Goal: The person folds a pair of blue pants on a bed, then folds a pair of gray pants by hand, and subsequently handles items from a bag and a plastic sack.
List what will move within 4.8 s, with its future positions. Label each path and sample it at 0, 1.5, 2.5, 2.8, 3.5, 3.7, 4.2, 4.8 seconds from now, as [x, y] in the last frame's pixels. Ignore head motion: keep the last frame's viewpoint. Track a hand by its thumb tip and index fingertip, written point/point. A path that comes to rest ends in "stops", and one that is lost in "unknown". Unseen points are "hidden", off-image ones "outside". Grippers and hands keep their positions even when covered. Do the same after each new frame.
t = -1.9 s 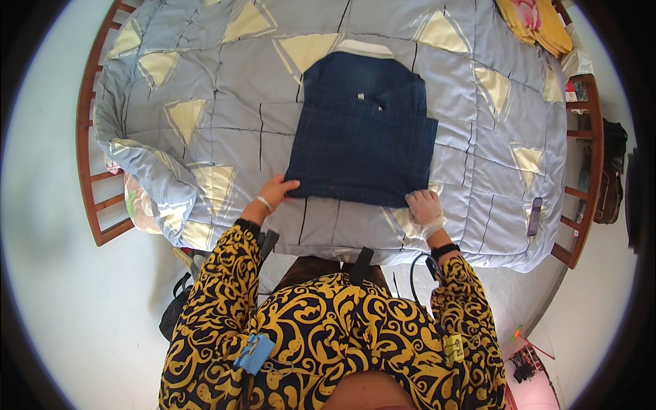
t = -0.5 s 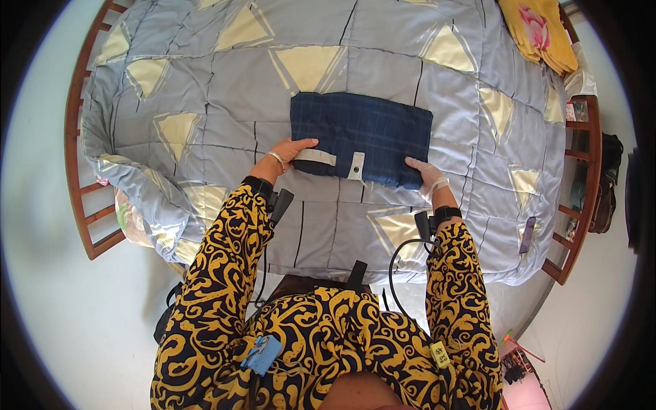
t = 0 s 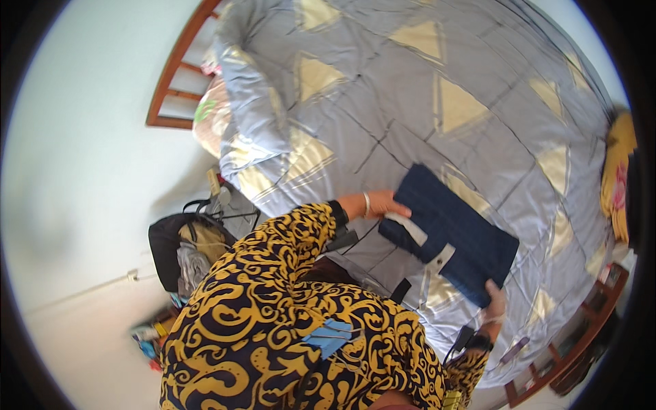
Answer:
gray pants: hidden [198, 270] [181, 277] [152, 292] [121, 290] [130, 266] [165, 314] [191, 312]
left hand: [408, 213]/[410, 207] [215, 278]/[211, 276] [172, 286]/[171, 284] [142, 297]/[141, 294] [90, 285]/[86, 280] [106, 290]/[104, 286] [156, 322]/[131, 295] [150, 334]/[138, 319]
right hand: [486, 284]/[486, 274] [295, 245]/[299, 237] [248, 258]/[251, 250] [238, 255]/[242, 247] [165, 254]/[150, 248] [129, 230]/[127, 216] [162, 304]/[160, 298] [236, 277]/[232, 271]

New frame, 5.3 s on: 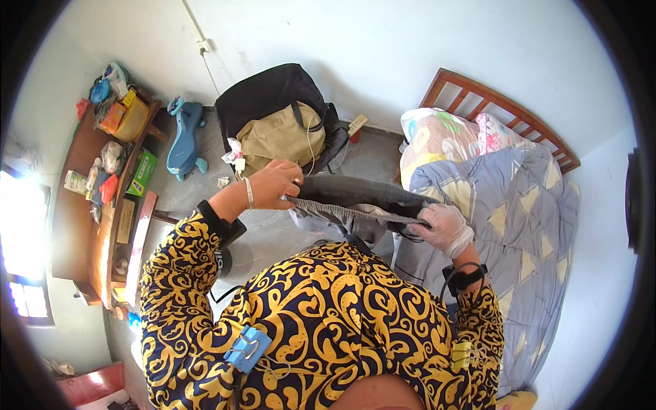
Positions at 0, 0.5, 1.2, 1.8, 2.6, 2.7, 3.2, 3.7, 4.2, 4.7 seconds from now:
gray pants: [354, 205] [341, 219] [293, 178] [299, 208] [338, 179] [354, 160] [375, 125] [412, 167] [440, 252] [413, 278]
left hand: [292, 204]/[291, 196] [284, 213]/[295, 205] [264, 179]/[288, 181] [231, 199]/[254, 188] [306, 156]/[305, 153] [328, 152]/[327, 147] [362, 146]/[381, 128] [366, 91]/[376, 91] [391, 261]/[404, 270] [426, 274]/[428, 281]
right hand: [415, 227]/[420, 213] [420, 249]/[424, 244] [320, 199]/[309, 158] [358, 221]/[358, 193] [378, 168]/[381, 176] [371, 157]/[374, 165] [374, 122]/[389, 124] [448, 150]/[442, 128] [500, 233]/[521, 207] [419, 297]/[427, 277]

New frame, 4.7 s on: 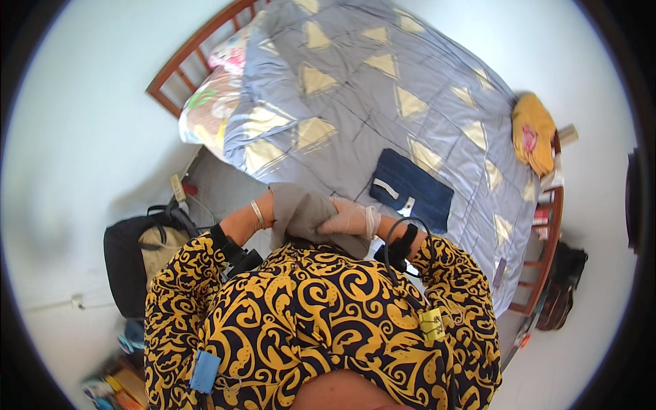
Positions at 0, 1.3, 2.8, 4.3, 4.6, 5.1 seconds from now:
gray pants: [313, 217] [414, 189] hidden hidden hidden hidden
left hand: [305, 211]/[316, 207] [299, 182]/[302, 179] [250, 355]/[251, 353] [191, 318]/[193, 319] [188, 309]/[191, 311] [182, 325]/[181, 323]
right hand: [322, 233]/[310, 209] [426, 203]/[438, 188] [283, 224]/[281, 211] [219, 242]/[221, 236] [223, 248]/[227, 243] [217, 244]/[221, 239]

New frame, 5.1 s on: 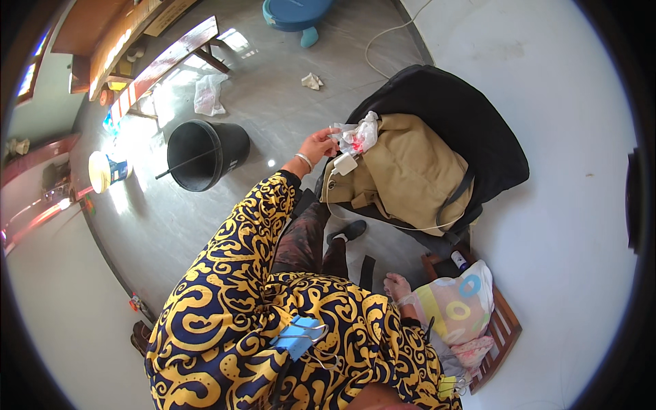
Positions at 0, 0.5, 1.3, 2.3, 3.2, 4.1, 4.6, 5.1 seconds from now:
white charger with cable: [345, 164] [345, 164] [346, 165] [419, 208] [448, 378] [507, 396] [502, 401] [472, 399]
left hand: [336, 139]/[340, 132] [319, 130]/[321, 145] [346, 164]/[336, 147] [408, 193]/[410, 205] [433, 334]/[439, 320] [491, 349]/[507, 326] [499, 337]/[525, 334] [460, 402]/[477, 394]
right hand: [385, 280]/[386, 275] [388, 278]/[389, 273] [384, 279]/[385, 274] [375, 252]/[364, 246] [469, 375]/[480, 359] [446, 343]/[448, 325] [437, 380]/[445, 370] [480, 364]/[484, 348]

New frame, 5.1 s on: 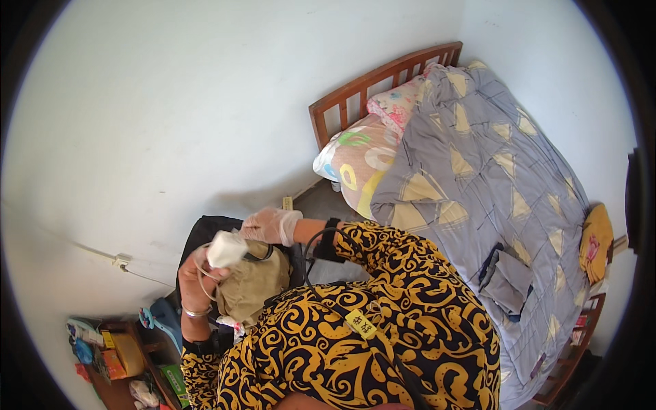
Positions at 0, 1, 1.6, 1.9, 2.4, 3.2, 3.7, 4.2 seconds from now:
white charger with cable: [227, 250] [212, 243] [254, 262] [271, 276] [267, 244] [294, 258] [362, 214] hidden
left hand: [226, 269]/[219, 253] [215, 257]/[208, 250] [248, 273]/[245, 262] [256, 286]/[255, 274] [260, 260]/[254, 253] [260, 267]/[267, 265] [245, 292]/[248, 290] [265, 281]/[268, 281]
right hand: [243, 234]/[246, 230] [277, 283]/[278, 274] [287, 268]/[288, 264] [274, 259]/[267, 255] [278, 264]/[278, 259] [291, 267]/[296, 257] [351, 200]/[354, 204] [374, 146]/[374, 146]

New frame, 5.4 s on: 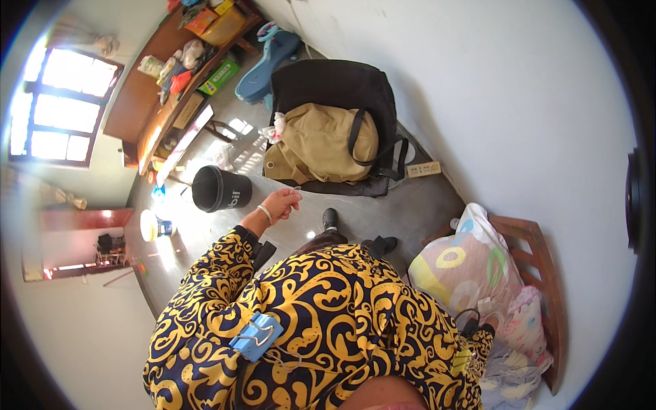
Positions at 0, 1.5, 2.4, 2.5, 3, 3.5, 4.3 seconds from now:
white plastic bag with red print: [275, 128] [275, 128] [250, 123] [238, 137] [246, 141] [227, 155] [177, 187]
left hand: [299, 196]/[297, 200] [277, 138]/[279, 138] [245, 136]/[256, 132] [255, 151]/[260, 138] [221, 160]/[228, 160] [209, 164]/[201, 152] [166, 185]/[168, 178]
right hand: [493, 310]/[495, 315] [376, 225]/[384, 221] [267, 140]/[265, 114] [251, 159]/[249, 120] [277, 121]/[277, 112] [235, 126]/[243, 114] [222, 159]/[198, 137]

